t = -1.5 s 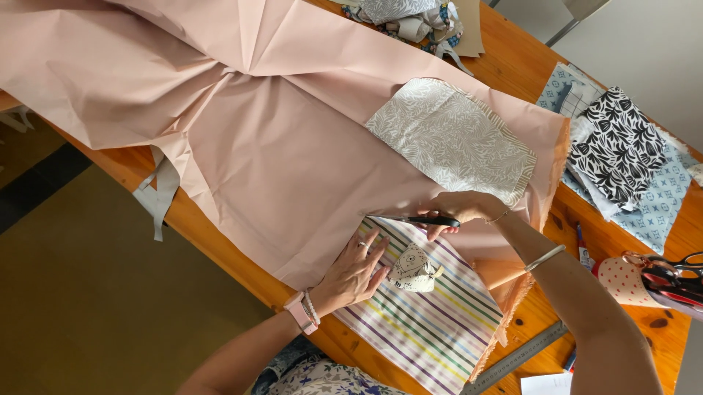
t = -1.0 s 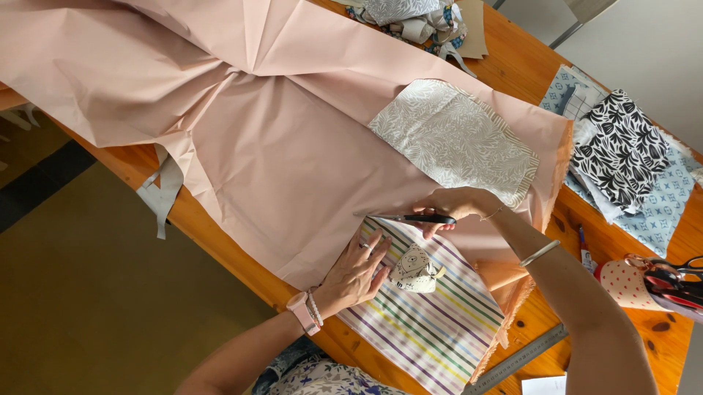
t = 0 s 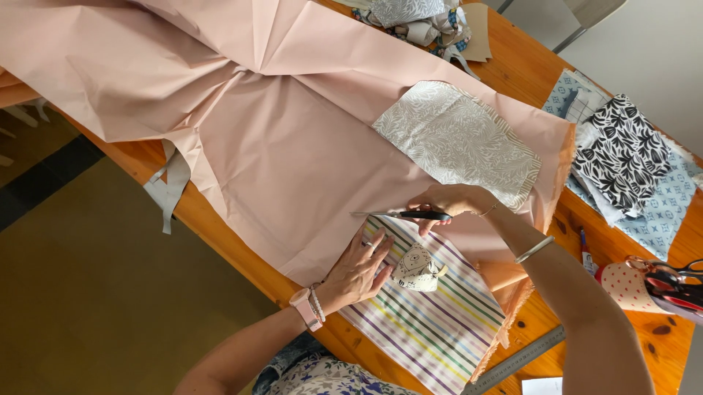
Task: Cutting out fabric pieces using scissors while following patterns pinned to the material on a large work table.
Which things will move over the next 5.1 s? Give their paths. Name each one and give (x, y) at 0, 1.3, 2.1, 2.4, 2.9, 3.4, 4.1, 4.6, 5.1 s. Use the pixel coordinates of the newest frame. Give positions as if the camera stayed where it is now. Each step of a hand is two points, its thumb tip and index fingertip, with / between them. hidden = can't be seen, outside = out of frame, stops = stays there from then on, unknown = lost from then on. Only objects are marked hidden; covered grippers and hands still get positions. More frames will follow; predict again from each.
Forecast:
black-handled shears: (410, 215) (542, 321) stops
cream fabric pattern weight: (416, 270) (413, 267) (539, 369) stops
striped fabric piece: (425, 307) (413, 311) (425, 318) (407, 310) (449, 250) (479, 269) (523, 103) (502, 61) (505, 64)
left hand: (391, 271)/(394, 246) (381, 246)/(371, 238) (402, 270)/(394, 261) (381, 256)/(375, 243) (361, 190)/(414, 203) (433, 247)/(434, 223) (510, 75)/(510, 64) (479, 57)/(472, 53) (460, 168)/(476, 133)
right hand: (420, 241)/(416, 223) (394, 278)/(419, 253) (467, 304)/(518, 273) (482, 307)/(490, 298) (529, 276)/(519, 280) (577, 302)/(558, 299) (539, 276)/(549, 263) (482, 325)/(489, 312) (451, 304)/(452, 292)

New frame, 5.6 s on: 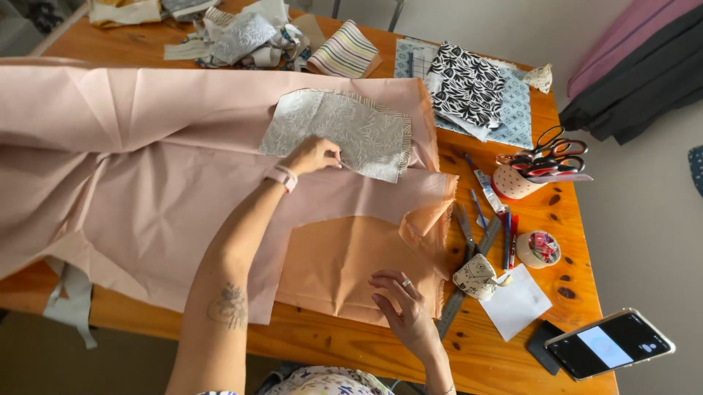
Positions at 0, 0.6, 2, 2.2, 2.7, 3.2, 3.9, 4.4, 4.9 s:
grey leaf-print fabric piece: (335, 132) (283, 126) (21, 240) (21, 240) (21, 240) (106, 179) (171, 192) (214, 237) (224, 308)
large pink fabric sheet: (176, 176) (176, 176) (173, 187) (197, 195) (211, 196) (180, 167) (199, 163) stops
orange fabric sheet: (357, 263) (357, 263) (418, 270) (443, 282) (462, 276) stops
left hand: (340, 164)/(338, 163) (291, 112)/(296, 111) (120, 201)/(103, 160) (150, 200)/(145, 167) outside outside (191, 225)/(214, 199) (228, 223)/(218, 184) (207, 250)/(194, 221)
right hand: (375, 294)/(369, 285) (340, 279)/(338, 260) (460, 184)/(493, 173) (497, 190)/(524, 184) (424, 191)/(439, 173) (268, 206)/(277, 179) (279, 203)/(291, 176) (339, 250)/(366, 231) (340, 289)/(359, 266)

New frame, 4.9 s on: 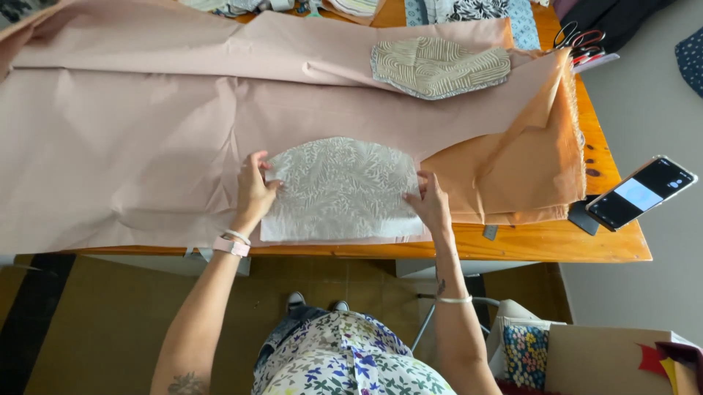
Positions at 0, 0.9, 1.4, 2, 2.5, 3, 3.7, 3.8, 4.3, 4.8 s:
cream fabric pattern weight: hidden hidden hidden (519, 156) (546, 149) (368, 147) (352, 161) stops
large pink fabric sheet: (225, 121) (225, 121) (225, 121) (284, 96) (279, 106) (227, 122) stops
orange fabric sheet: (511, 170) (511, 170) (511, 170) (452, 149) (452, 158) (475, 138) (461, 146) (470, 149) (516, 162) (516, 162)
left hand: (277, 180)/(262, 152) (282, 184)/(270, 161) (378, 184)/(376, 160) (445, 106)/(435, 102) (453, 106)/(441, 106) (425, 234)/(430, 213) (311, 208)/(299, 176) (312, 210)/(299, 176) (288, 185)/(273, 162) (283, 181)/(272, 181)
right hand: (404, 194)/(417, 172) (415, 200)/(423, 183) (522, 140)/(567, 123) (446, 138)/(449, 130) (527, 161)/(561, 131) (373, 170)/(371, 123) (410, 145)/(420, 132) (429, 153)/(433, 136) (417, 179)/(423, 165) (414, 195)/(424, 179)

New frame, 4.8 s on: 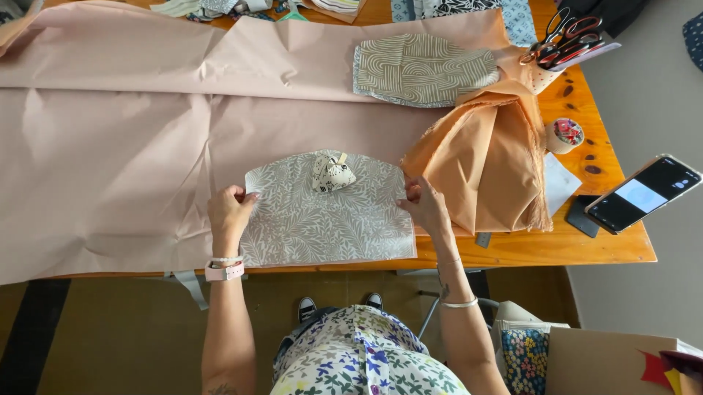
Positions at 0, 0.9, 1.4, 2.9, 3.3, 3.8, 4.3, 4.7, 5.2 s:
black and red scissors: (555, 29) (555, 29) (555, 29) (586, 21) (526, 161) (457, 192) (456, 189) (435, 176) (445, 175)
left hand: (259, 196)/(248, 196) (263, 197)/(250, 200) (278, 188)/(259, 173) (485, 188)/(482, 184) (453, 123)/(468, 131) (448, 178)/(440, 170) (422, 193)/(388, 164) (414, 190)/(385, 159) (417, 190)/(396, 176)
right hand: (396, 205)/(405, 187) (399, 205)/(397, 193) (499, 144)/(517, 129) (588, 32)/(592, 24) (517, 129)/(519, 130) (450, 226)/(443, 212) (456, 205)/(462, 213) (434, 188)/(435, 199) (444, 189)/(450, 199)

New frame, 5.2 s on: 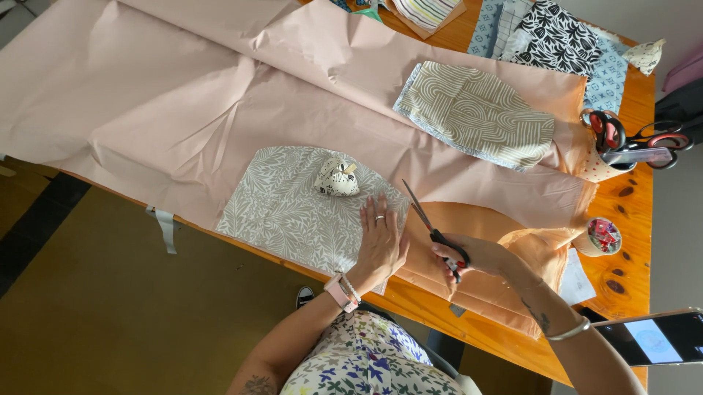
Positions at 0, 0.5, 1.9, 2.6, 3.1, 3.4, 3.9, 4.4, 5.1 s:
black and red scissors: (436, 236) (444, 237) (447, 216) (403, 175) (403, 178) (405, 180) (442, 279) (404, 249) (402, 242)
left hand: (408, 236)/(393, 214) (347, 276)/(354, 255) (404, 238)/(396, 222) (262, 180)/(249, 179) (261, 181)/(248, 181) (261, 178)/(238, 166) (397, 236)/(393, 207) (391, 235)/(391, 204) (389, 235)/(390, 206)
right hand: (431, 248)/(435, 260) (420, 255)/(427, 246) (434, 235)/(437, 219) (406, 196)/(408, 180) (410, 199)/(407, 185) (406, 201)/(411, 186) (436, 280)/(438, 304) (392, 247)/(390, 269) (393, 240)/(393, 260)

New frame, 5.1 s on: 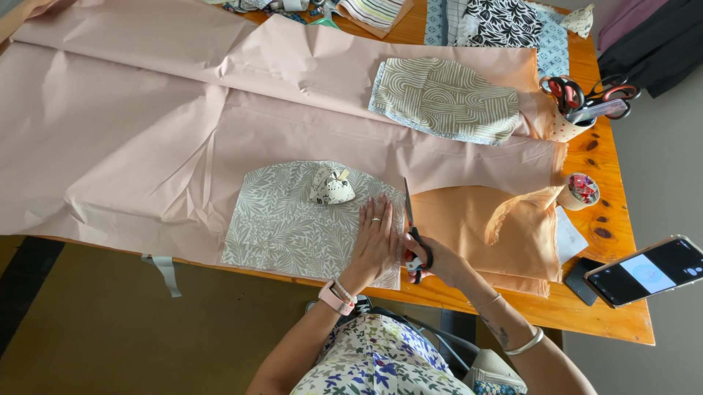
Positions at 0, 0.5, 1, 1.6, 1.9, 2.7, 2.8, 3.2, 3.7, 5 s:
black and red scissors: (413, 234) (438, 223) (432, 207) (436, 207) (423, 199) (418, 192) (417, 190) (405, 183) (406, 181) (378, 170)
left hand: (396, 231)/(390, 203) (396, 232)/(391, 203) (413, 232)/(397, 201) (417, 235)/(399, 203) (416, 235)/(399, 201) (380, 220)/(373, 201) (353, 207)/(327, 184) (344, 221)/(296, 184) stops
right hand: (402, 235)/(405, 253) (434, 235)/(444, 246) (433, 219)/(442, 227) (443, 224)/(448, 226) (425, 212)/(430, 218) (421, 206)/(429, 208) (419, 203)/(427, 207) (405, 196)/(411, 202) (409, 196)/(415, 198) (384, 182)/(391, 186)

